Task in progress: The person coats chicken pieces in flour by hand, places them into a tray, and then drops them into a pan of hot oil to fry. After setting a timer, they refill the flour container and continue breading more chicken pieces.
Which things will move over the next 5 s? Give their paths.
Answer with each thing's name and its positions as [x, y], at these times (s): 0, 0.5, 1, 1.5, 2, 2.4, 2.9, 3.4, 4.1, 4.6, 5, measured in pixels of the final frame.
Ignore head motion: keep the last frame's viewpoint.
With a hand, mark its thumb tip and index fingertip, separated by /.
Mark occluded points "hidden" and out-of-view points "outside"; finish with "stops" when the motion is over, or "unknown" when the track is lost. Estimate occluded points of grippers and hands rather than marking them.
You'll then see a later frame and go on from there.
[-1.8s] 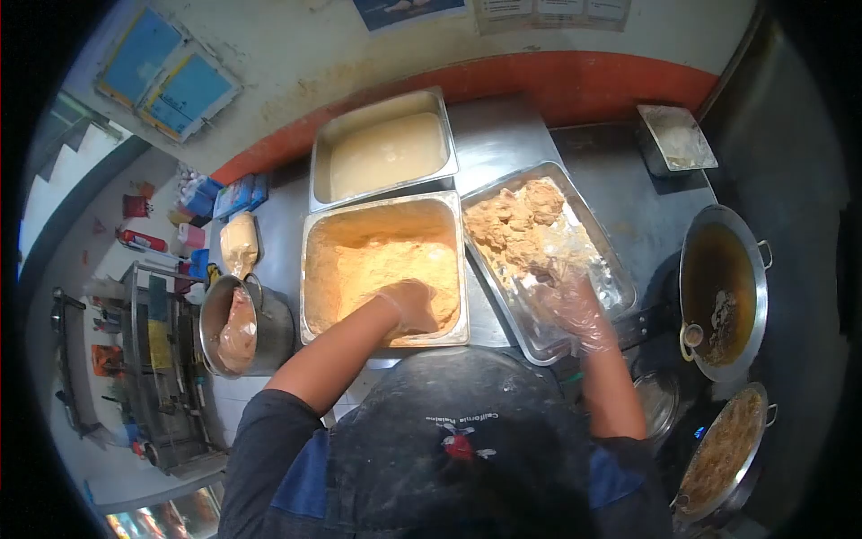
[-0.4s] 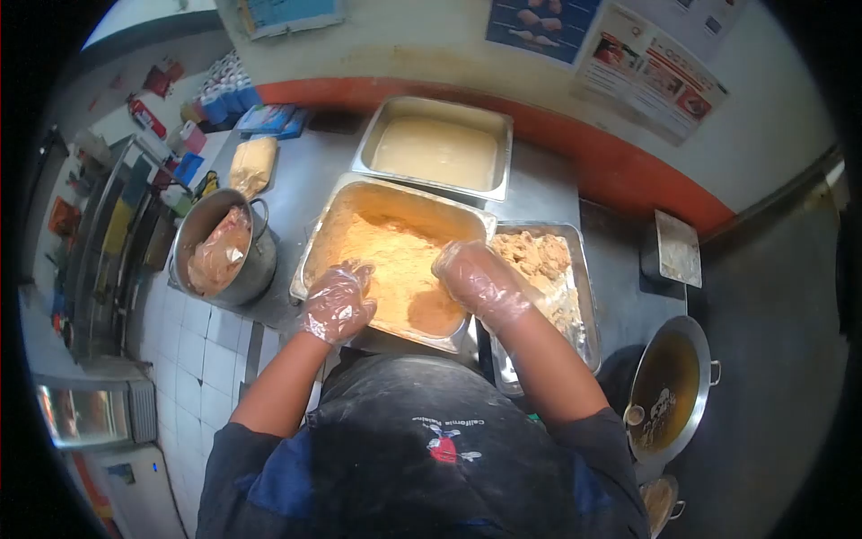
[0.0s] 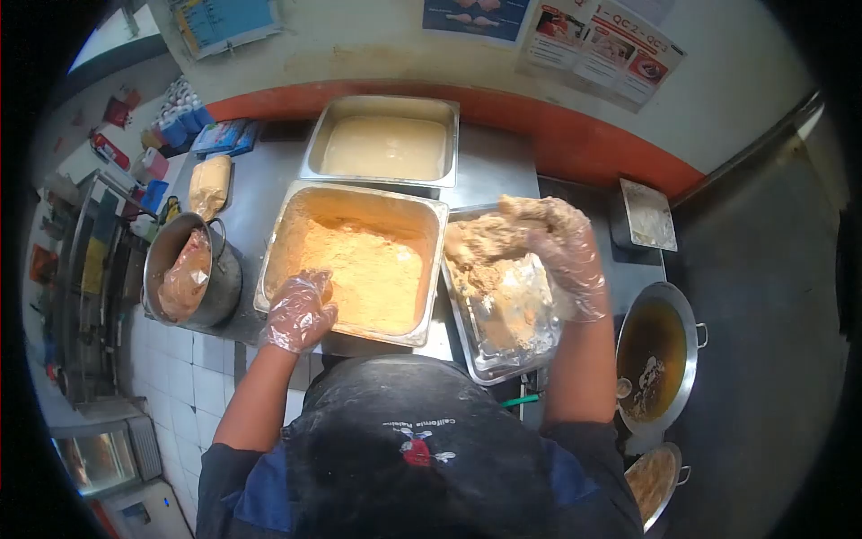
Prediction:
clear plastic bag of flour: [209, 185] [209, 185] [209, 185] [209, 185] [210, 186] [204, 164] [224, 191] [235, 199] [226, 198] [211, 199] [210, 201]
black-handled scissors: hidden hidden hidden [227, 289] [227, 289] [227, 289] [299, 295] [280, 296] [197, 257] [226, 191] [217, 190]
left hand: [332, 307]/[324, 272] [335, 298]/[328, 268] [212, 292]/[208, 258] [162, 216]/[165, 204] [192, 211]/[199, 213] [177, 164]/[178, 162] [192, 167]/[194, 162] [217, 173]/[218, 172] [205, 178]/[208, 175] [195, 173]/[195, 172] [193, 177]/[195, 173]
right hand: [518, 234]/[515, 217] [514, 215]/[511, 190] [332, 292]/[330, 273] [218, 284]/[223, 264] [198, 298]/[199, 277] [220, 305]/[230, 288] [290, 306]/[309, 297] [269, 314]/[292, 306] [176, 282]/[195, 253] [232, 213]/[230, 182] [222, 211]/[220, 188]

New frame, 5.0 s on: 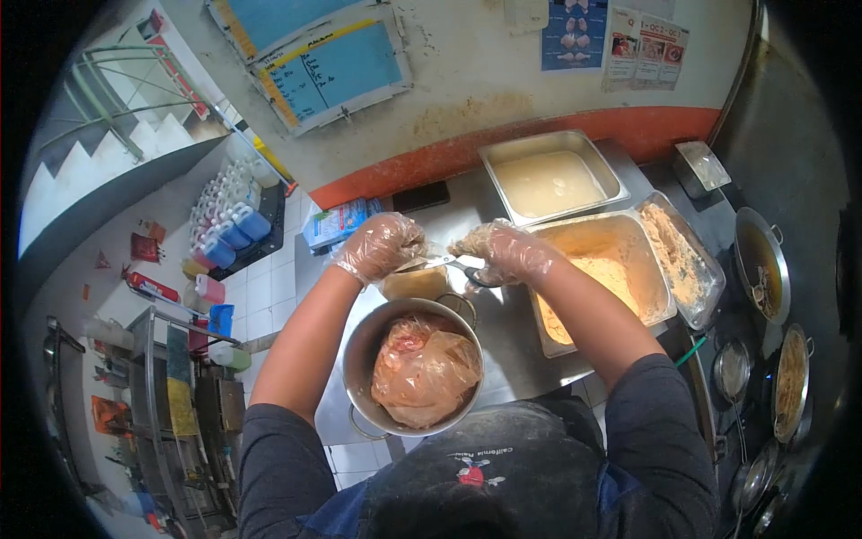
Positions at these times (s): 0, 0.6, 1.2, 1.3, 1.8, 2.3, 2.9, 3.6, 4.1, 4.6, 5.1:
clear plastic bag of flour: [415, 280] [415, 277] [416, 273] [416, 273] [434, 269] [474, 204] [582, 365] [595, 359] [605, 343] [619, 316] [595, 327]
black-handled scissors: [446, 260] [441, 265] [472, 279] [477, 281] [493, 299] stops
knotted top of plastic bag: hidden [387, 237] [339, 254] [365, 293] hidden hidden hidden hidden hidden hidden hidden
left hand: [418, 251]/[417, 247] [395, 237]/[399, 235] [343, 256]/[336, 250] [353, 277]/[345, 266] [402, 238]/[401, 241] [402, 172]/[410, 164] [552, 269]/[537, 275] [598, 332]/[546, 288] [615, 299]/[562, 275] [634, 273]/[591, 253] [559, 295]/[541, 292]
right hand: [470, 279]/[457, 255] [462, 286]/[454, 266] [489, 276]/[495, 267] [491, 292]/[493, 285] [509, 316]/[503, 298] [504, 319]/[536, 218] [614, 350]/[570, 356] [630, 342]/[594, 348] [635, 324]/[599, 338] [643, 304]/[614, 307] [637, 335]/[619, 301]

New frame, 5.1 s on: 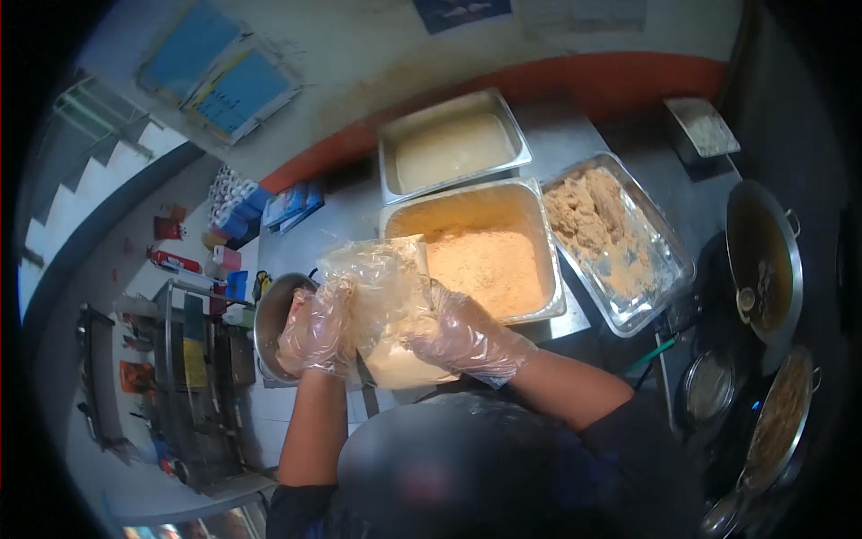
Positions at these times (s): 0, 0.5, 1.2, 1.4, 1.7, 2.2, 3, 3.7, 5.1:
clear plastic bag of flour: [393, 317] [296, 240] [312, 236] stops
black-handled scissors: [377, 273] [377, 273] [366, 263] [379, 260] [382, 259] [387, 258] [345, 273] [315, 299] hidden
plastic bag of raw chicken: [292, 340] [292, 340] [292, 340] [297, 335] [316, 334] [255, 339] [260, 333] [289, 330] [247, 328]
left hand: [346, 281]/[352, 275] [251, 219]/[267, 198] [248, 280]/[252, 270] [277, 303]/[281, 290] [300, 294]/[302, 291] [230, 309]/[235, 307] [231, 337]/[231, 322] [271, 292]/[272, 288] [228, 319]/[231, 314]
right hand: [407, 337]/[407, 294] [305, 257]/[297, 215] [354, 285]/[362, 278] [368, 287]/[378, 284] [368, 282]/[384, 272] [376, 289]/[388, 284] [324, 309]/[329, 279] [316, 335]/[307, 306] [269, 330]/[269, 323]

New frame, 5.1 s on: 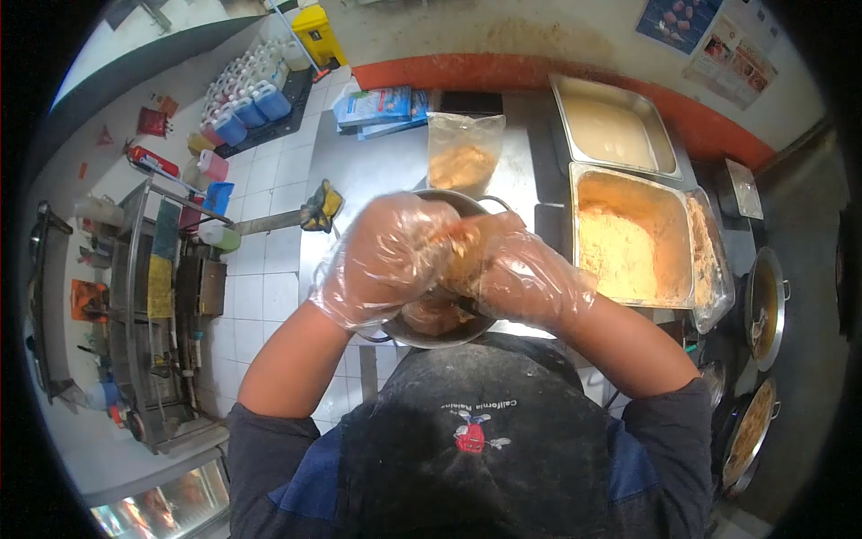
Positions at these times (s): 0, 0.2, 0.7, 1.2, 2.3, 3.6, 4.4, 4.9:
black-handled scissors: hidden [530, 250] [508, 244] [541, 262] stops
plastic bag of raw chicken: [451, 269] [435, 263] [470, 264] [485, 306] [426, 276] [466, 273] [502, 274] [504, 274]
handful of raw chicken pieces: hidden hidden hidden hidden hidden [521, 282] [603, 249] [605, 248]
left hand: [447, 250]/[447, 240] [402, 260]/[404, 247] [471, 296]/[448, 246] [475, 241]/[463, 237] [433, 309]/[443, 241] [474, 284]/[486, 273] [500, 308]/[497, 256] [514, 290]/[511, 244]
right hand: [475, 277]/[472, 265] [530, 275]/[529, 254] [512, 273]/[519, 265] [508, 294]/[504, 283] [430, 304]/[420, 281] [500, 305]/[490, 277] [648, 234]/[638, 217] [633, 59]/[620, 47]

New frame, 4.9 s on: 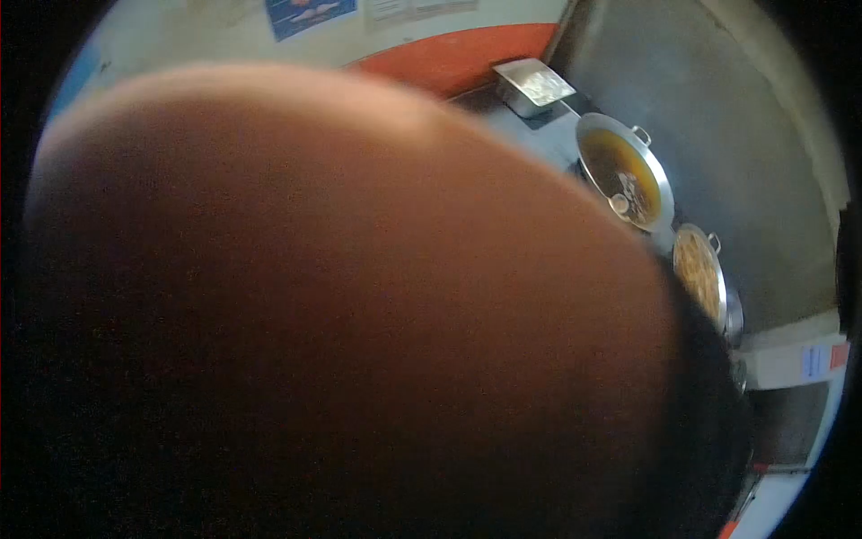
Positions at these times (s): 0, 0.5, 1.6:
plastic bag of raw chicken: [246, 373] [251, 371] [229, 393]
left hand: [259, 380]/[242, 342] [261, 397]/[236, 358] [250, 413]/[239, 381]
right hand: [128, 180]/[126, 175] [150, 188]/[149, 179] [230, 392]/[229, 381]

